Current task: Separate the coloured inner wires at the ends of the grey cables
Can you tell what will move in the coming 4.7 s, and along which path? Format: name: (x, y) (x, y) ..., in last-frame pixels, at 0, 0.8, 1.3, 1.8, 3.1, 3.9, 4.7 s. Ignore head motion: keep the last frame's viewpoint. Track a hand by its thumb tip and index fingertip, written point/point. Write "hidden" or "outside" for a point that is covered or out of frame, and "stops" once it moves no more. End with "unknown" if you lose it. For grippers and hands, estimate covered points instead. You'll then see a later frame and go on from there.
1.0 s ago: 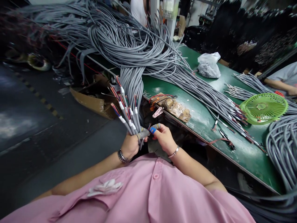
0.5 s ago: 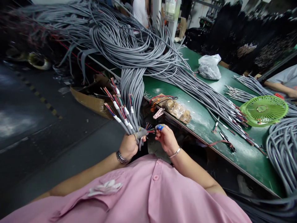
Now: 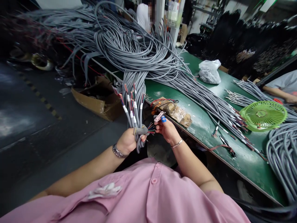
left hand: (146, 131)/(145, 133) (151, 128)/(150, 129) (150, 130)/(149, 130) (152, 127)/(149, 129) stops

